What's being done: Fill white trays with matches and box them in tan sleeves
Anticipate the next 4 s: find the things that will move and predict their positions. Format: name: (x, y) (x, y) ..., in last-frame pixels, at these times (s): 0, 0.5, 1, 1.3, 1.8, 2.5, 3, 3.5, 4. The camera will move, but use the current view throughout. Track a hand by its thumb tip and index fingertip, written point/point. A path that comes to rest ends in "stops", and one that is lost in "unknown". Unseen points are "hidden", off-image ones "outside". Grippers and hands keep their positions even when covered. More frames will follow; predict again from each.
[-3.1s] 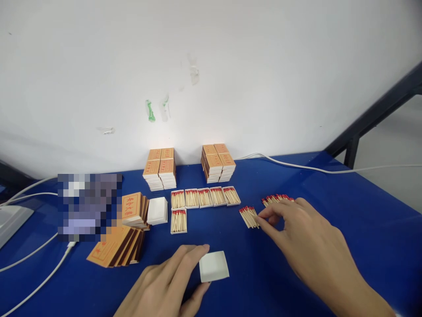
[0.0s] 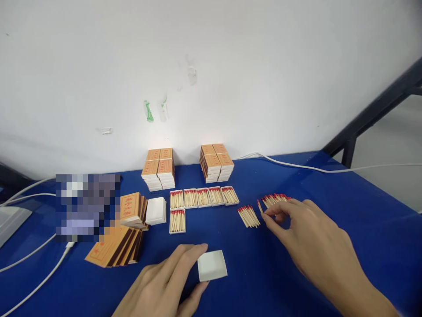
single red-tipped match: (260, 208) (251, 209) (252, 213) hidden hidden hidden hidden hidden hidden
right hand: (265, 213)/(267, 221) (256, 214)/(260, 223) (255, 212)/(262, 223) (251, 208)/(263, 217) (256, 200)/(244, 201) (247, 209)/(259, 215) (244, 217)/(246, 221) (249, 224)/(245, 233) (250, 216)/(253, 228)

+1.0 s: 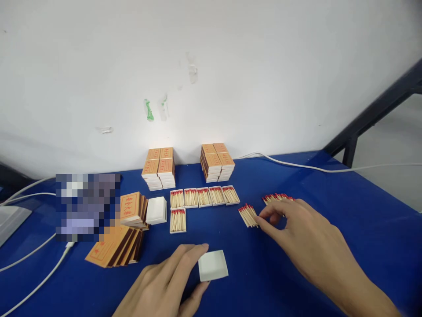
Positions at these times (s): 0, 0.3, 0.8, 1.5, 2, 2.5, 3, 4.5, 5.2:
small bunch of red-tipped matches: (247, 216) (247, 216) (247, 216) (250, 215) (248, 217) (246, 221) (251, 219) (210, 262) (209, 266)
left hand: (202, 280)/(206, 249) (202, 278)/(206, 248) (201, 278)/(206, 248) (201, 279)/(206, 247) (202, 279)/(206, 248) (202, 279)/(206, 247) (203, 279)/(206, 248) (198, 274)/(201, 238) (198, 275)/(200, 238)
right hand: (256, 212)/(263, 223) (252, 207)/(264, 216) (257, 200)/(245, 200) (248, 208)/(260, 214) (245, 217)/(247, 221) (249, 224)/(246, 233) (251, 215)/(254, 228) (226, 273)/(227, 274) (226, 276)/(220, 277)

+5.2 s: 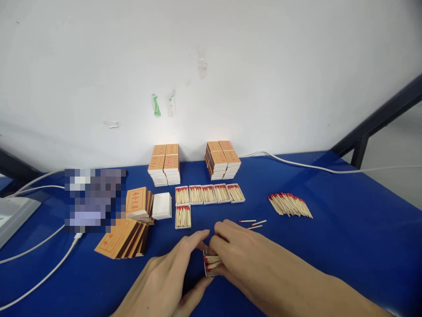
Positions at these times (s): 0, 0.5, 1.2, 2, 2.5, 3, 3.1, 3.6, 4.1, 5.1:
left hand: (203, 269)/(206, 233) (209, 269)/(216, 249) (208, 271)/(213, 250) (205, 266)/(210, 241) (211, 272)/(211, 240) (205, 267)/(208, 236) (206, 267)/(209, 238) stops
right hand: (231, 272)/(225, 272) (225, 263)/(223, 263) (231, 243)/(232, 250) (264, 221)/(258, 222) (260, 220)/(257, 228) (253, 207)/(246, 209) (252, 209)/(249, 214) (248, 220)/(248, 224) (248, 223)/(253, 232) (245, 219)/(248, 229)

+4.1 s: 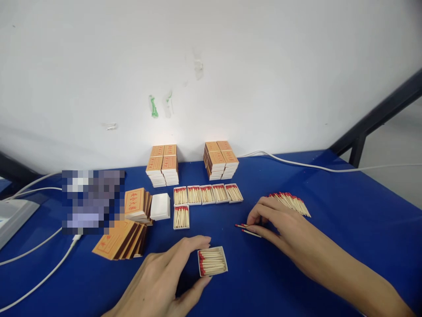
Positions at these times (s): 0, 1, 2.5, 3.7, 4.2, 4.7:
few loose red-tipped matches: (246, 228) (245, 227) (244, 227) (243, 226) (231, 237) (207, 255)
left hand: (202, 268)/(209, 242) (201, 269)/(208, 240) (200, 268)/(208, 238) (197, 270)/(207, 240) (197, 272)/(207, 236) (196, 270)/(206, 234)
right hand: (246, 222)/(251, 232) (243, 219)/(246, 229) (252, 226)/(253, 235) (247, 222)/(248, 233) (244, 229)/(241, 240) (217, 253)/(211, 252)

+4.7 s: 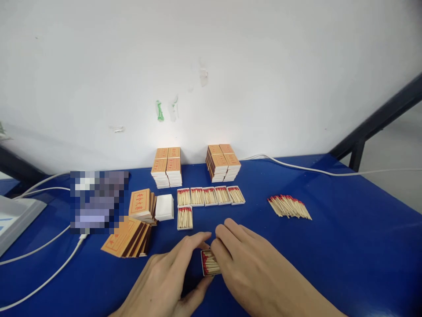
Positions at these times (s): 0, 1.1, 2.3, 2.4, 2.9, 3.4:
right hand: (220, 253)/(214, 252) (221, 249)/(216, 252) (273, 212)/(272, 214) (276, 208)/(275, 210) stops

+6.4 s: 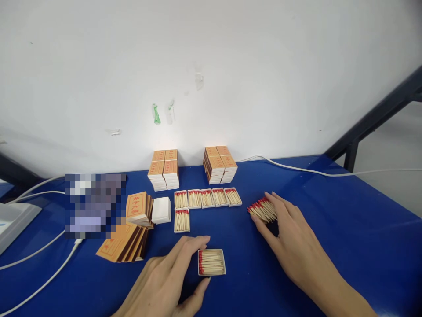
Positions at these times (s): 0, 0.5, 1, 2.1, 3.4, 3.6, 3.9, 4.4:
right hand: (256, 213)/(264, 193) (260, 216)/(264, 197) (258, 217)/(257, 218) (261, 215)/(260, 223) (263, 216)/(263, 225) (263, 216)/(262, 225) (260, 214)/(261, 225) (257, 211)/(258, 218)

